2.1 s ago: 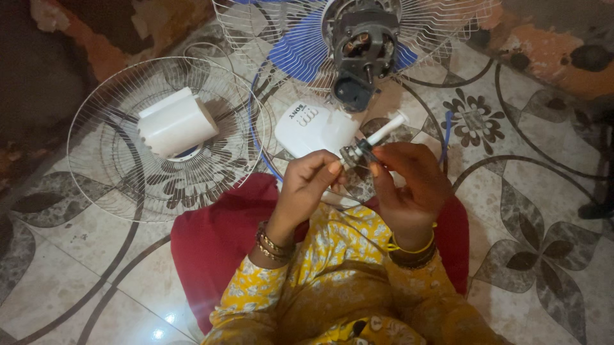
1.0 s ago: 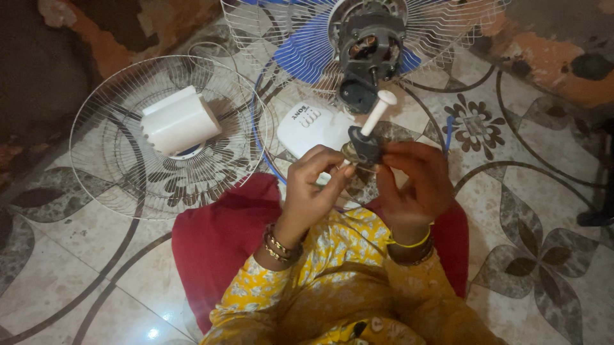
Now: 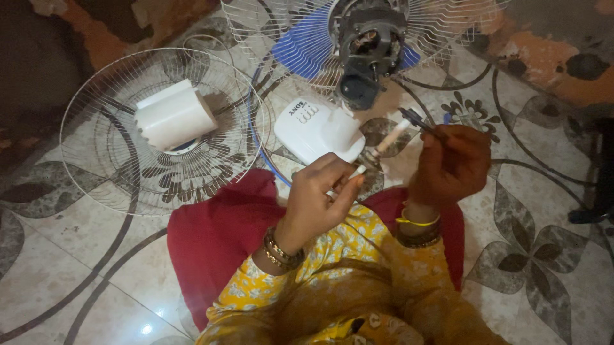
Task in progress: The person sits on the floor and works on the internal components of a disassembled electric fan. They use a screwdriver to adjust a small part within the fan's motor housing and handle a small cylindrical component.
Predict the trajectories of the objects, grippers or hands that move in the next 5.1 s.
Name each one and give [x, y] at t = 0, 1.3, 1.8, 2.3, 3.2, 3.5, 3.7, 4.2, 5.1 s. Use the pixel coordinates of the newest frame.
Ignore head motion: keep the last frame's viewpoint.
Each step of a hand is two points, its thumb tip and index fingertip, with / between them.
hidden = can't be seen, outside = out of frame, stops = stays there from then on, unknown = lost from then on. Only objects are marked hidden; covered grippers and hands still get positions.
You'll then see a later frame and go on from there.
white oscillation knob shaft with gear and black cover plate: [386, 146] [357, 163] [377, 183] [372, 171] [272, 138] [259, 138] [275, 135] [312, 133] [320, 132]
left hand: [359, 179]/[353, 179] [320, 169]/[313, 163] [329, 173]/[325, 175] [321, 168]/[321, 166] [277, 167]/[266, 166] [270, 167]/[259, 163] [281, 164]/[273, 161] [304, 166]/[296, 163] [310, 164]/[302, 162]
right hand: [432, 134]/[453, 139] [344, 188]/[344, 184] [335, 186]/[344, 180] [336, 189]/[341, 187] [335, 244]/[338, 242] [331, 241]/[333, 239] [331, 241]/[332, 238] [325, 238]/[327, 237] [349, 213]/[354, 214]

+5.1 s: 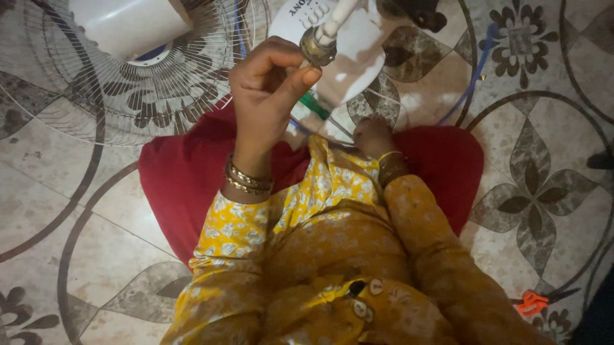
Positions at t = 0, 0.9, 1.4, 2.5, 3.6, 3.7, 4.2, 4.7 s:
white oscillation knob shaft with gear and black cover plate: [336, 21] [378, 18] [400, 30] [401, 35] [406, 42] [407, 43] [408, 27] [416, 38]
left hand: [315, 74]/[304, 69] [337, 80]/[329, 75] [362, 98]/[356, 93] [366, 100]/[362, 96] [366, 102]/[354, 96] [363, 101]/[354, 95] [369, 102]/[357, 99] [370, 105]/[360, 103]
right hand: [352, 135]/[357, 137] [353, 133]/[355, 133] [421, 88]/[421, 79] [394, 88]/[401, 74] [396, 84]/[405, 70] [396, 84]/[405, 71] [398, 75]/[408, 60] [404, 74]/[409, 67]

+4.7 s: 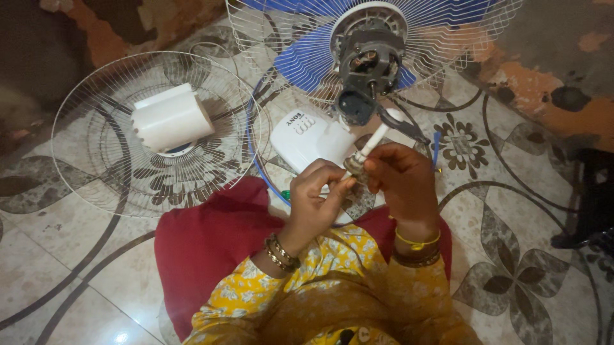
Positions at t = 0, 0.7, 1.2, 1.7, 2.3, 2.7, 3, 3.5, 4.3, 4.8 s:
white oscillation knob shaft with gear and black cover plate: [372, 143] [377, 147] [384, 158] [386, 154] [391, 159] [397, 164] [397, 162] [394, 162] [393, 166] [395, 172]
left hand: [350, 180]/[344, 179] [351, 180]/[346, 177] [358, 186]/[354, 183] [358, 186]/[355, 185] [361, 187]/[358, 186] [358, 193]/[358, 190] [361, 193]/[359, 190] [360, 189]/[356, 184] [358, 184]/[355, 173] [357, 186]/[361, 169]
right hand: [369, 163]/[372, 159] [380, 169]/[379, 156] [387, 158]/[380, 151] [390, 167]/[374, 146] [384, 173]/[379, 152] [389, 178]/[385, 155] [391, 177]/[386, 159] [387, 180]/[382, 147] [382, 176]/[382, 154] [384, 181]/[380, 163]

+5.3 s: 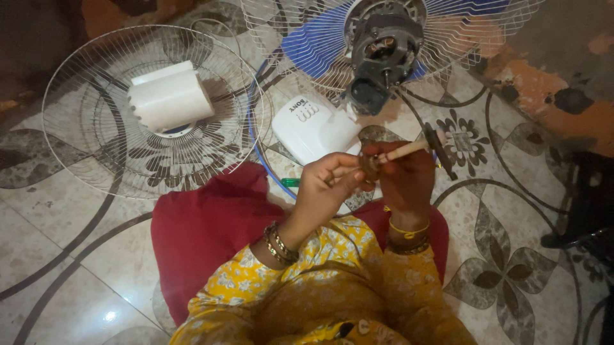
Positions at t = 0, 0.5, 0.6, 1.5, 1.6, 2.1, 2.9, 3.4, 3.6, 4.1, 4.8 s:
white oscillation knob shaft with gear and black cover plate: [396, 154] [380, 150] [378, 152] [355, 162] [358, 156] [359, 148] [375, 144] [403, 154] [408, 164] [436, 206] [441, 216]
left hand: [359, 174]/[365, 166] [350, 169]/[352, 165] [345, 166]/[346, 163] [336, 169]/[343, 161] [339, 167]/[347, 158] [346, 159]/[348, 155] [362, 155]/[368, 146] [382, 155]/[395, 146] [392, 163]/[407, 152] [416, 192]/[433, 183] [426, 223]/[485, 173]
right hand: [388, 165]/[383, 151] [379, 154]/[373, 144] [376, 160]/[371, 148] [356, 170]/[346, 160] [361, 167]/[349, 156] [361, 161]/[347, 153] [373, 158]/[364, 142] [378, 162]/[385, 143] [381, 166]/[390, 152] [408, 182]/[427, 180] [420, 199]/[443, 196]

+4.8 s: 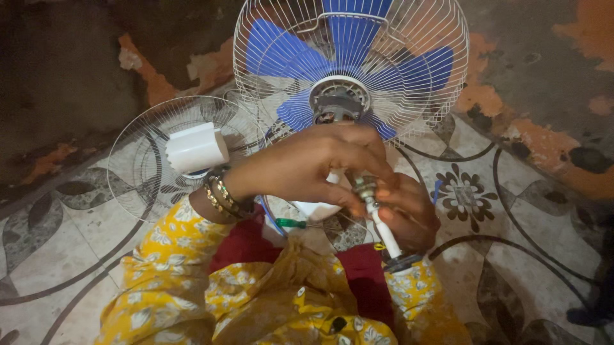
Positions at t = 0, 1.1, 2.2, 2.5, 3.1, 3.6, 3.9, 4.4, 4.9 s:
white oscillation knob shaft with gear and black cover plate: [378, 220] [389, 210] [390, 207] [391, 208] [394, 209] [448, 200] [406, 195] [356, 218] [349, 229]
left hand: [360, 221]/[395, 183] [350, 174]/[367, 172] [353, 173]/[366, 172] [353, 174]/[367, 172] [354, 175]/[367, 173] [371, 179]/[390, 165] [378, 213]/[386, 173] [343, 228]/[348, 214] [330, 238]/[335, 232]
right hand: [373, 214]/[383, 208] [366, 202]/[388, 196] [367, 200]/[389, 194] [369, 202]/[390, 194] [374, 202]/[395, 193] [427, 192]/[440, 184] [390, 197]/[401, 185] [347, 224]/[354, 215] [345, 239]/[348, 234]

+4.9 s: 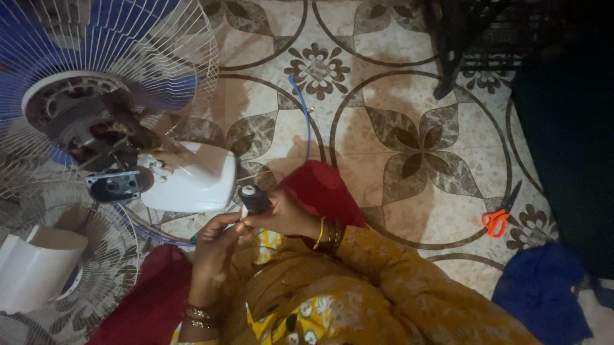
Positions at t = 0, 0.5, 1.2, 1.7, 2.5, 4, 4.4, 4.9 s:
white oscillation knob shaft with gear and black cover plate: [247, 206] [247, 205] [248, 207] [252, 204] [312, 205] [412, 197] [427, 204] [421, 205]
left hand: [240, 226]/[240, 216] [238, 225]/[240, 217] [239, 225]/[241, 218] [244, 223]/[246, 216] [309, 211]/[315, 212] [399, 206]/[402, 209] [413, 213]/[417, 215] [407, 213]/[412, 214]
right hand: [248, 222]/[246, 215] [248, 223]/[244, 216] [249, 223]/[247, 217] [254, 219]/[249, 216] [464, 148]/[480, 141] [483, 125]/[496, 122] [480, 128]/[490, 126] [482, 146]/[496, 148]

